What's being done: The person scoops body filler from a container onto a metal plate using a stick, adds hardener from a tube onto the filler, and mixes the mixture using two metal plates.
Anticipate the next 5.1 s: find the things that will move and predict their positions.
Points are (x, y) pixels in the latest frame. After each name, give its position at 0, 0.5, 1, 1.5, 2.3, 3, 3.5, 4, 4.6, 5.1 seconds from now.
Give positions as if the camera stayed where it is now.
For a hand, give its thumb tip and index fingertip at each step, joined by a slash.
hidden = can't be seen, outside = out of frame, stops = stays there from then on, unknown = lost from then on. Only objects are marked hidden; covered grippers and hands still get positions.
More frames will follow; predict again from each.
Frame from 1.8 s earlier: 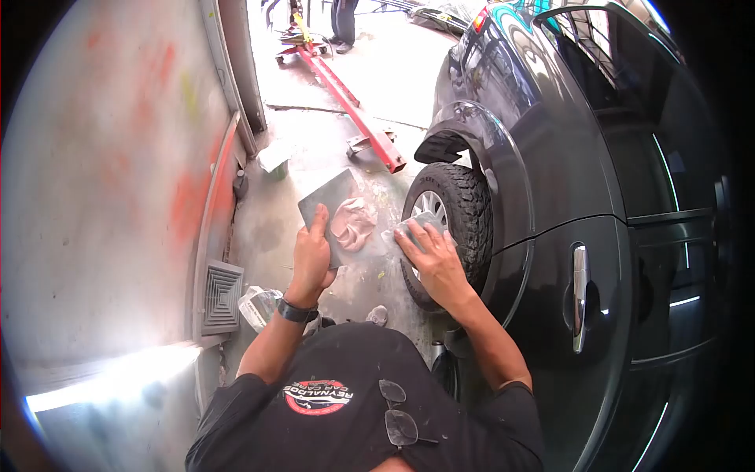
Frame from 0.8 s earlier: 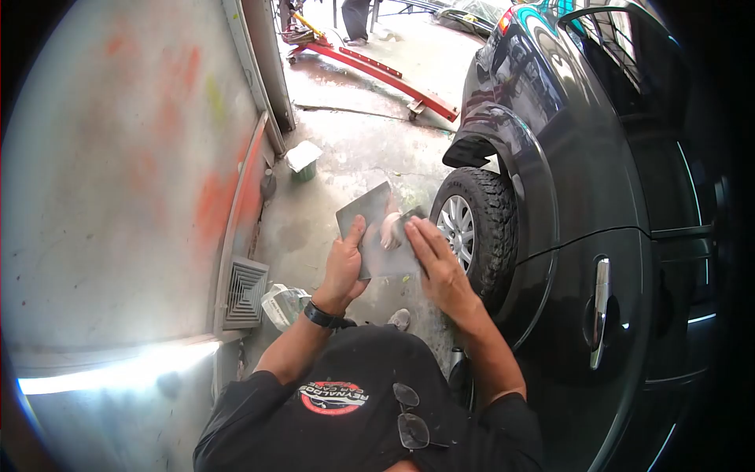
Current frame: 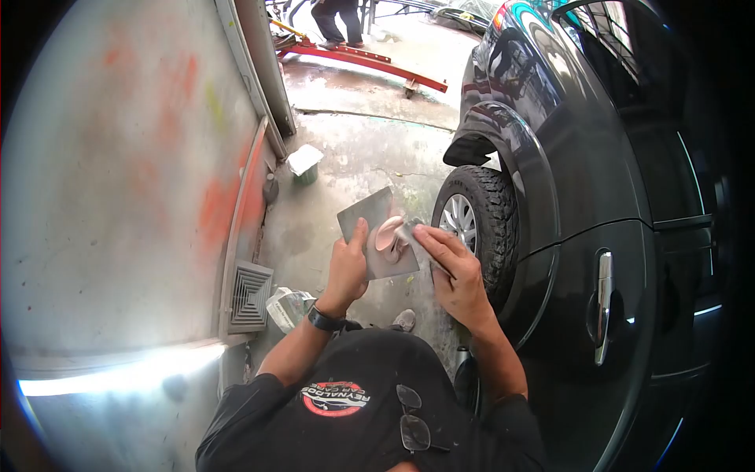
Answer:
square metal plate: (377, 234) (393, 241) (370, 221) (365, 235) (367, 222) (362, 242) (378, 260) (385, 267) (355, 227) (373, 252)
square metal plate: (421, 244) (437, 238) (449, 249) (432, 254) (419, 263) (427, 258) (470, 251) (438, 281) (412, 290) (438, 247)
left hand: (362, 219)/(384, 225) (378, 226)/(390, 250) (341, 205)/(371, 199) (353, 222)/(377, 220) (353, 208)/(365, 229) (337, 228)/(361, 220) (359, 247)/(379, 249) (373, 248)/(396, 254) (333, 212)/(355, 225) (351, 232)/(380, 230)
right hand: (438, 267)/(415, 233) (444, 259)/(423, 234) (449, 274)/(442, 242) (443, 273)/(422, 248) (426, 290)/(403, 275) (433, 276)/(419, 254) (469, 257)/(468, 249) (446, 292)/(436, 270) (420, 316)/(400, 296) (436, 277)/(415, 254)

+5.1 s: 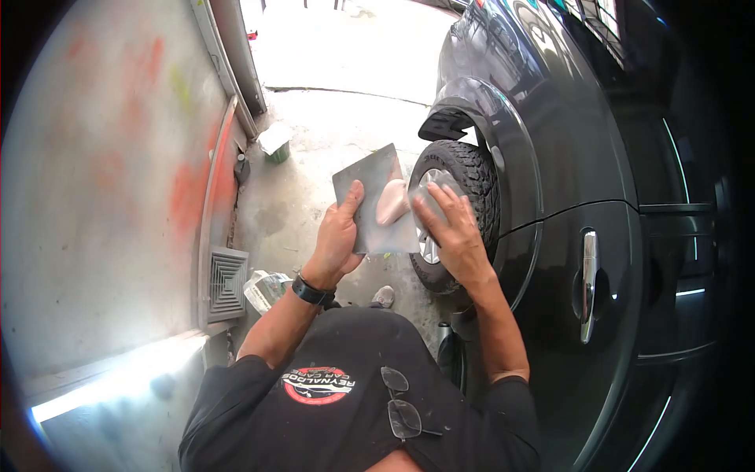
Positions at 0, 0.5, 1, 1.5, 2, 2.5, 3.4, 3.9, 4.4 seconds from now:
square metal plate: (375, 203) (359, 205) (387, 239) (442, 374) (460, 447) (463, 471) outside outside outside
square metal plate: (436, 201) (430, 216) (437, 266) (463, 406) outside outside outside outside outside
left hand: (353, 181)/(380, 183) (343, 192)/(360, 211) (384, 221)/(402, 236) (445, 367)/(431, 377) (477, 426)/(479, 435) (479, 460)/(456, 464) outside outside outside
right hand: (434, 232)/(415, 208) (415, 244)/(399, 216) (439, 293)/(429, 257) (442, 414)/(442, 397) outside outside outside outside outside

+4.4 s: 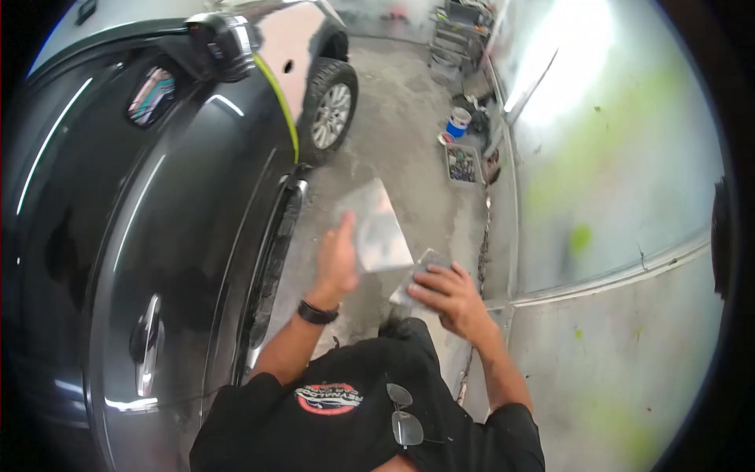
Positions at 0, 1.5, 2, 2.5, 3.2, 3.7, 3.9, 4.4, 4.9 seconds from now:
square metal plate: (373, 229) (422, 22) (424, 12) outside outside outside outside outside outside
square metal plate: (422, 278) (439, 30) outside outside outside outside outside outside outside
left hand: (356, 218)/(371, 224) (415, 17)/(421, 23) (419, 8)/(420, 12) outside/(411, 1) outside outside outside outside outside
right hand: (435, 305)/(413, 288) (444, 33)/(437, 26) (443, 1)/outside outside outside outside outside outside outside

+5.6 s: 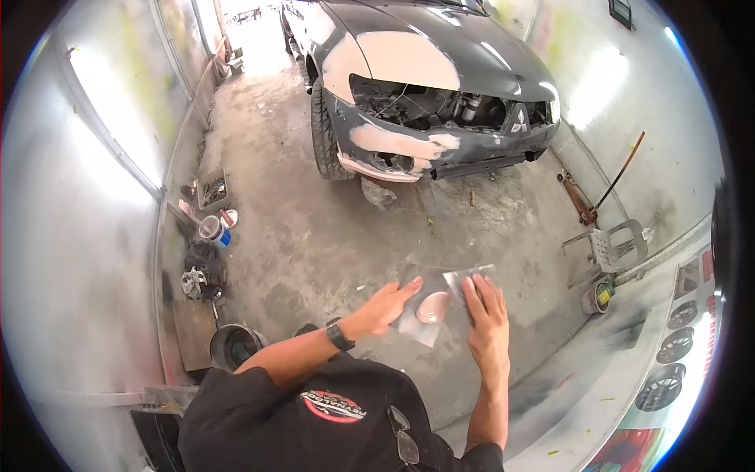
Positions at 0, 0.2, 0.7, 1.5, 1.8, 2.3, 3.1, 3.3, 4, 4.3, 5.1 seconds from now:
square metal plate: (426, 304) (409, 281) (393, 268) (396, 279) (404, 279) (400, 274) (403, 278) (401, 277) (396, 269) (398, 265) (418, 287)
square metal plate: (471, 290) (427, 303) (433, 283) (453, 296) (441, 287) (448, 298) (429, 315) (434, 281) (439, 285) (436, 290) (474, 295)
left hand: (416, 281)/(417, 298) (404, 274)/(392, 305) (370, 240)/(396, 245) (388, 264)/(391, 287) (394, 265)/(393, 292) (389, 253)/(395, 275) (385, 254)/(414, 259) (385, 256)/(406, 261) (386, 256)/(391, 267) (383, 249)/(391, 248) (407, 265)/(403, 286)
right hand: (477, 316)/(465, 286) (433, 327)/(412, 304) (418, 319)/(422, 294) (442, 317)/(434, 287) (438, 316)/(428, 289) (454, 319)/(442, 289) (410, 334)/(420, 304) (436, 313)/(424, 282) (436, 310)/(418, 279) (441, 312)/(432, 284) (461, 324)/(461, 293)

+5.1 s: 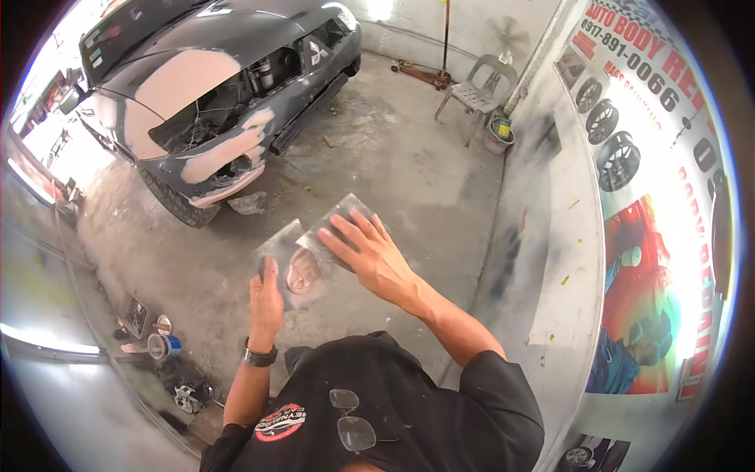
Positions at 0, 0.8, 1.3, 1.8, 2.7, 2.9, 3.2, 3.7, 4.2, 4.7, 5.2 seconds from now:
square metal plate: (291, 265) (284, 263) (247, 256) (278, 270) (269, 273) (257, 263) (272, 273) (261, 275) (271, 266) (291, 265) (216, 265)
square metal plate: (341, 232) (308, 285) (334, 292) (333, 270) (323, 293) (325, 284) (302, 286) (313, 273) (304, 258) (335, 244) (269, 288)
left hand: (265, 257)/(280, 275) (263, 258)/(288, 246) (218, 263)/(240, 246) (259, 274)/(272, 271) (245, 265)/(267, 279) (227, 262)/(250, 250) (253, 267)/(279, 253) (243, 272)/(260, 272) (246, 261)/(265, 254) (271, 255)/(291, 261) (195, 269)/(216, 274)
right hand: (354, 264)/(325, 240) (320, 307)/(296, 289) (341, 278)/(336, 274) (342, 274)/(329, 260) (347, 310)/(311, 310) (343, 301)/(316, 294) (324, 301)/(292, 289) (326, 288)/(294, 273) (332, 274)/(298, 257) (352, 250)/(319, 235) (296, 291)/(258, 295)

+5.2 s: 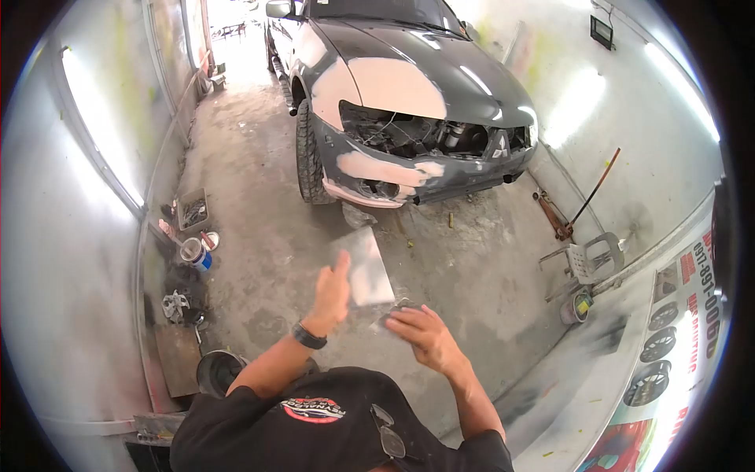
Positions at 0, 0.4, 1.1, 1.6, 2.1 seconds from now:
square metal plate: (362, 268) (291, 236) (227, 194) (237, 138) (222, 102)
square metal plate: (399, 321) (308, 246) (286, 183) (254, 122) (238, 105)
left hand: (346, 257)/(352, 273) (282, 227)/(305, 228) (216, 186)/(230, 189) (229, 131)/(240, 133) (215, 98)/(217, 107)
right hand: (414, 337)/(390, 320) (317, 273)/(299, 242) (283, 180)/(294, 180) (260, 128)/(252, 119) (240, 111)/(229, 107)

